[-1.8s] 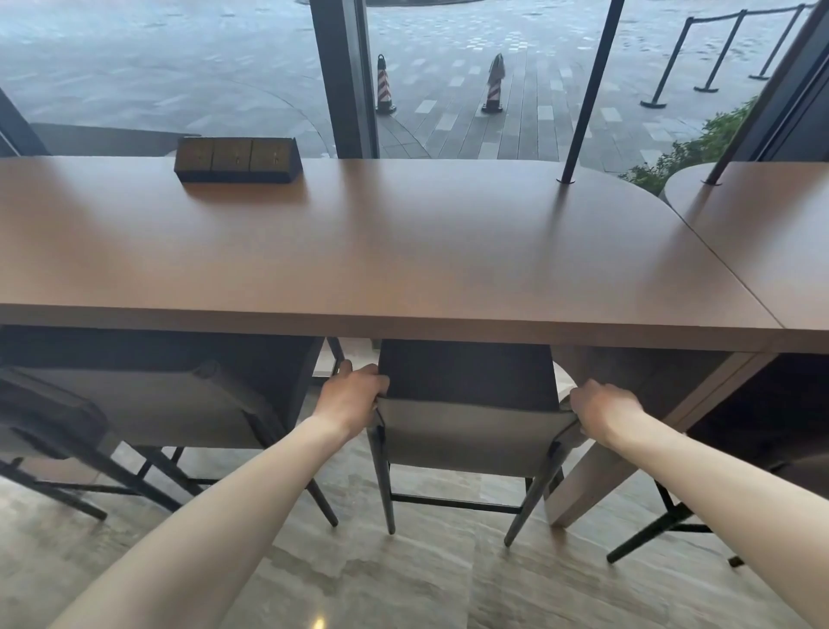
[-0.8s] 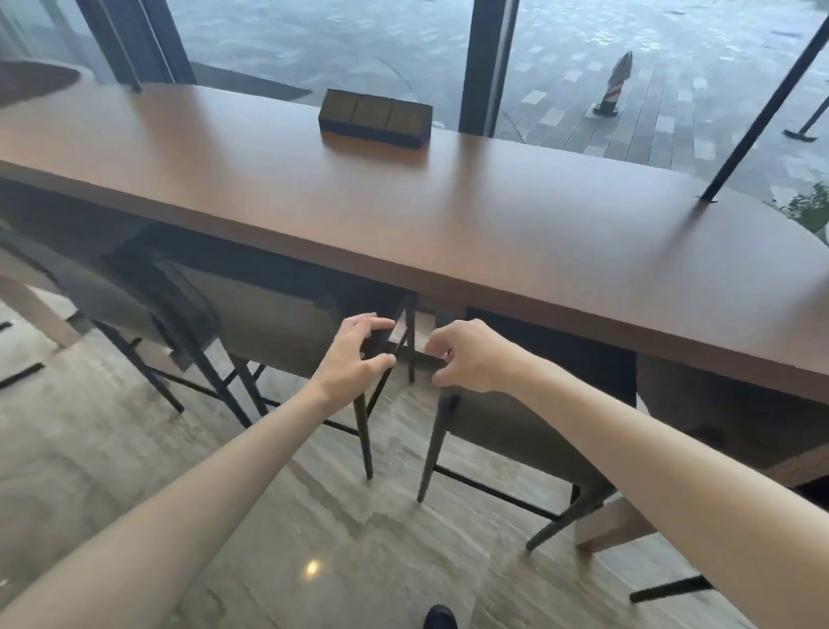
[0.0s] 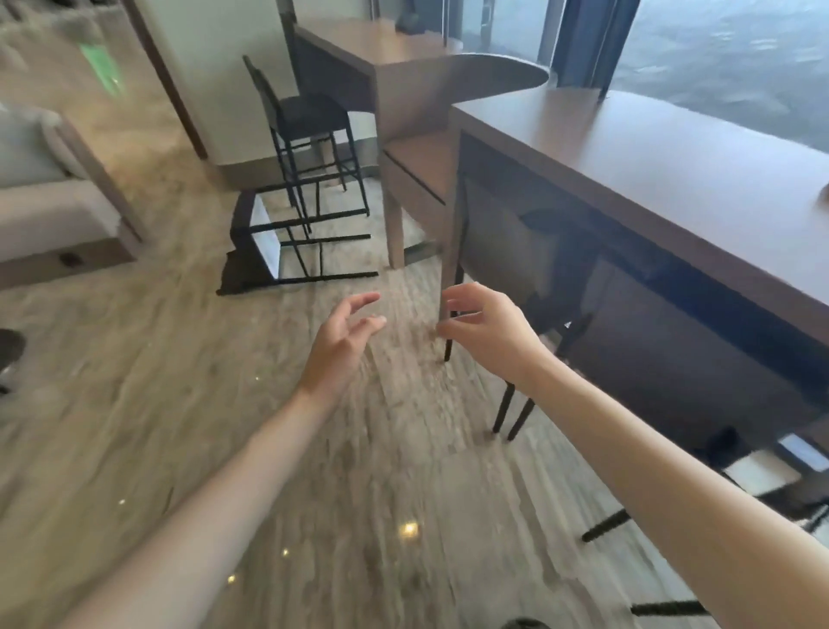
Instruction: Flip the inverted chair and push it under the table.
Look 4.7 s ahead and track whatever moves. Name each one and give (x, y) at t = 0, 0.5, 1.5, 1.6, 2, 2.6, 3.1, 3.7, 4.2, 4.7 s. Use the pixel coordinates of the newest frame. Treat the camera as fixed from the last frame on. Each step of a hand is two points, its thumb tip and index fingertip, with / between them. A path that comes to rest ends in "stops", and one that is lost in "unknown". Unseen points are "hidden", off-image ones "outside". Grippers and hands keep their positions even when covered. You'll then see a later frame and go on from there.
left hand: (383, 315)/(386, 293) (222, 252)/(238, 249) (62, 151)/(85, 157) (53, 145)/(76, 150) (40, 119)/(56, 120) (38, 92)/(52, 94) (16, 90)/(29, 93) (56, 88)/(64, 92) (124, 86)/(125, 87) (160, 114)/(162, 116)
right hand: (438, 323)/(439, 293) (305, 250)/(306, 234) (121, 162)/(119, 155) (113, 156)/(110, 150) (105, 140)/(104, 134) (86, 113)/(86, 110) (59, 107)/(61, 105) (94, 112)/(97, 109) (141, 119)/(143, 114) (152, 146)/(155, 145)

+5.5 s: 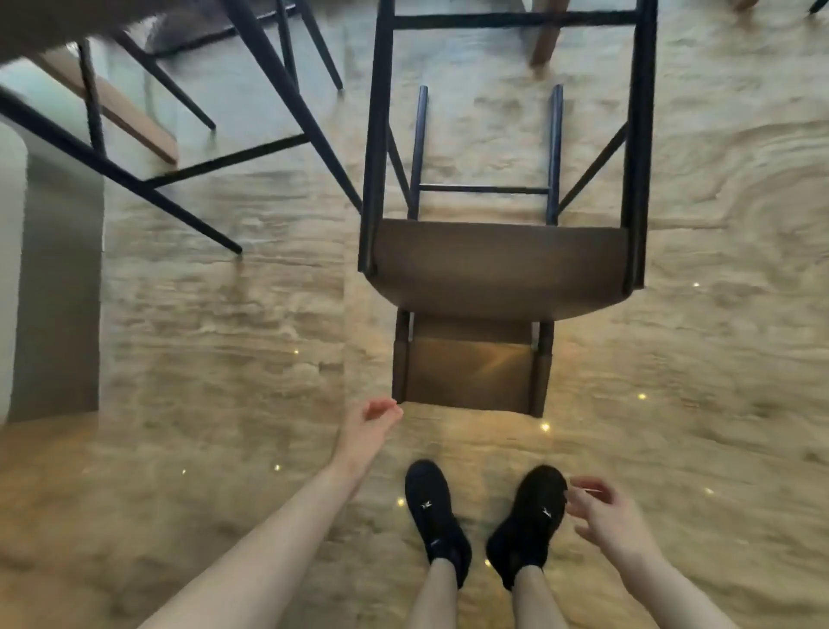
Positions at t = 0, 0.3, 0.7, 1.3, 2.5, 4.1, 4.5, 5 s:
dark brown leather bar chair: (492, 259) (492, 259) (479, 291) (481, 260) (569, 31) outside outside outside
left hand: (399, 412)/(399, 406) (415, 397)/(410, 398) (419, 367)/(396, 362) (407, 359)/(402, 364) (418, 220)/(389, 239) outside outside outside
right hand: (571, 493)/(566, 486) (526, 430)/(537, 420) (529, 388)/(547, 391) (542, 381)/(547, 390) (781, 195)/(770, 229) outside outside outside

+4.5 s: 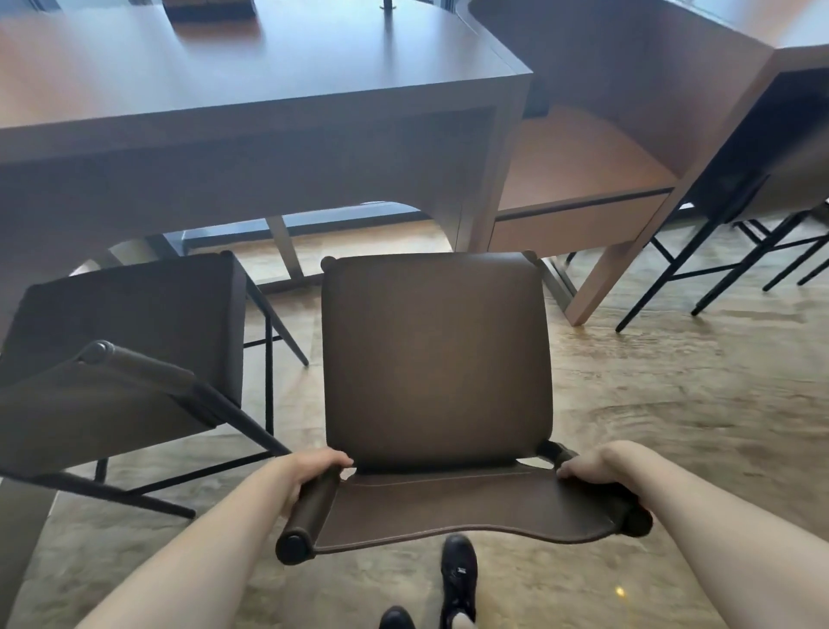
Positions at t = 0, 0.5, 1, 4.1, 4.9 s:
dark brown leather bar chair: (438, 383) (438, 374) (431, 370) hidden (368, 309)
left hand: (354, 466)/(337, 485) (352, 470)/(346, 468) (339, 470)/(333, 468) unknown
right hand: (559, 472)/(577, 494) (546, 464)/(550, 464) (545, 443)/(549, 442) unknown

